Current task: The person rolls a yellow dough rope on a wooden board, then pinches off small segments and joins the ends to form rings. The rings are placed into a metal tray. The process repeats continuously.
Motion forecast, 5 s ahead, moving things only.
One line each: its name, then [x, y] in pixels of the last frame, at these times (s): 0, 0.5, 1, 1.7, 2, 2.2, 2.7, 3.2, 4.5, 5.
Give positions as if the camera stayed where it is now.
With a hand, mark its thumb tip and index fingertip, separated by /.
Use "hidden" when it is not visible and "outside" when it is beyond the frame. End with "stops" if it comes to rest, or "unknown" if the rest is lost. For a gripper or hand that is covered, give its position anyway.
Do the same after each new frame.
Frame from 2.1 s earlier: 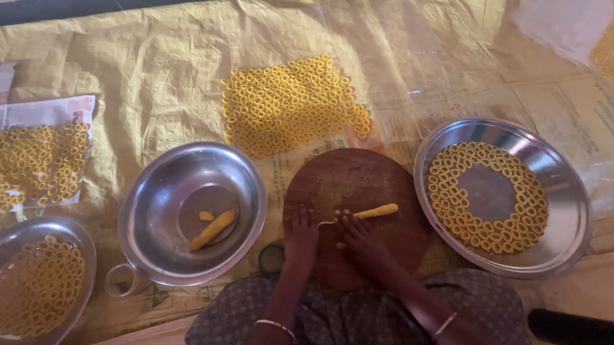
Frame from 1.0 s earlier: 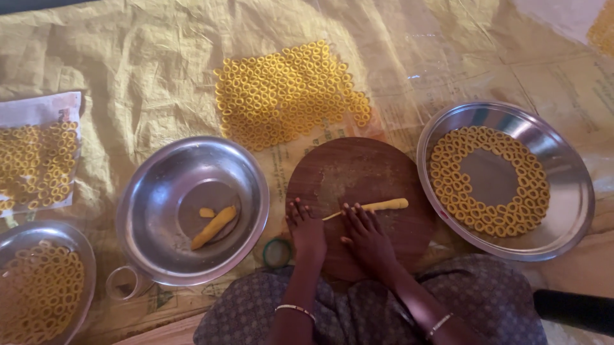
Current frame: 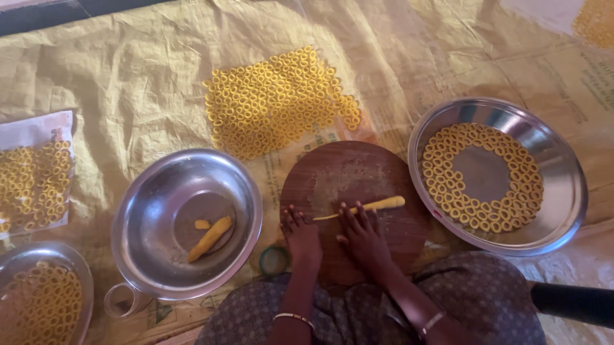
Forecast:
yellow dough rope: [367, 207] [368, 204] [367, 200] stops
left hand: [310, 238]/[301, 211] [313, 241]/[301, 211] [312, 239]/[301, 212] [308, 235]/[297, 211] [312, 238]/[297, 212] [305, 219]/[297, 209] [321, 210]/[318, 207] [318, 202]/[319, 207] [321, 211]/[320, 211] [325, 207]/[326, 208]
right hand: [338, 237]/[341, 209] [340, 232]/[344, 206] [338, 224]/[342, 199] [337, 221]/[341, 195] [342, 219]/[344, 194] [356, 201]/[354, 181] [350, 215]/[345, 211] [335, 216]/[333, 211] stops

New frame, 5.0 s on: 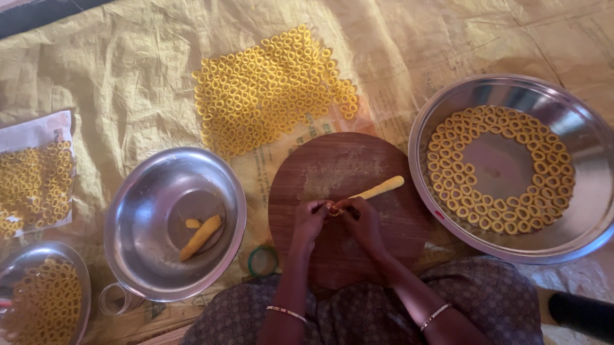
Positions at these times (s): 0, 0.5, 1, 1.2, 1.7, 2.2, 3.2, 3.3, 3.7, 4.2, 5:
small yellow dough ring: [334, 210] [336, 207] [330, 207] [327, 207] [321, 206] [335, 208] [487, 156] [486, 156] [489, 159] stops
left hand: [332, 203]/[334, 203] [331, 206]/[330, 202] [327, 220]/[328, 203] [321, 218]/[321, 205] [318, 201]/[317, 201] [330, 201]/[331, 203] [323, 225]/[317, 209] [324, 226]/[320, 212] [326, 226]/[321, 214] [327, 227]/[321, 215] [328, 224]/[323, 210]
right hand: [342, 211]/[341, 204] [345, 207]/[339, 199] [340, 213]/[342, 202] [338, 213]/[341, 203] [339, 210]/[340, 204] [340, 205]/[340, 202] [493, 155]/[499, 152] [489, 156]/[495, 155] [494, 157]/[495, 156] [494, 158]/[498, 155] [505, 157]/[502, 153]

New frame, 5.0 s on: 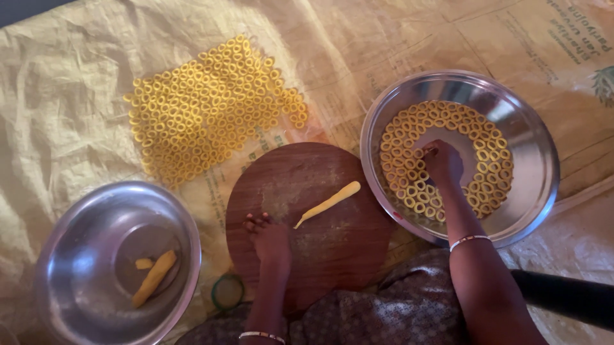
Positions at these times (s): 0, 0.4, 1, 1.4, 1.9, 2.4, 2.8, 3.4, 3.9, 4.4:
yellow dough rope: [330, 202] [318, 200] [309, 211] [309, 210] [312, 215] [309, 213] [306, 218] [336, 202] [314, 219] [308, 211]
left hand: [276, 238]/[269, 224] [276, 249]/[258, 209] [269, 265]/[246, 216] [272, 265]/[249, 217] [269, 263]/[250, 219] [263, 249]/[249, 217] [261, 244]/[247, 214] [263, 245]/[251, 218] stops
right hand: [430, 151]/[427, 148] [318, 204]/[311, 194] [306, 232]/[296, 215] [288, 249]/[278, 223] [296, 259]/[285, 232] [291, 249]/[281, 222] [300, 233]/[291, 215] [329, 208]/[319, 199] [291, 234]/[281, 210] [279, 228]/[276, 199]

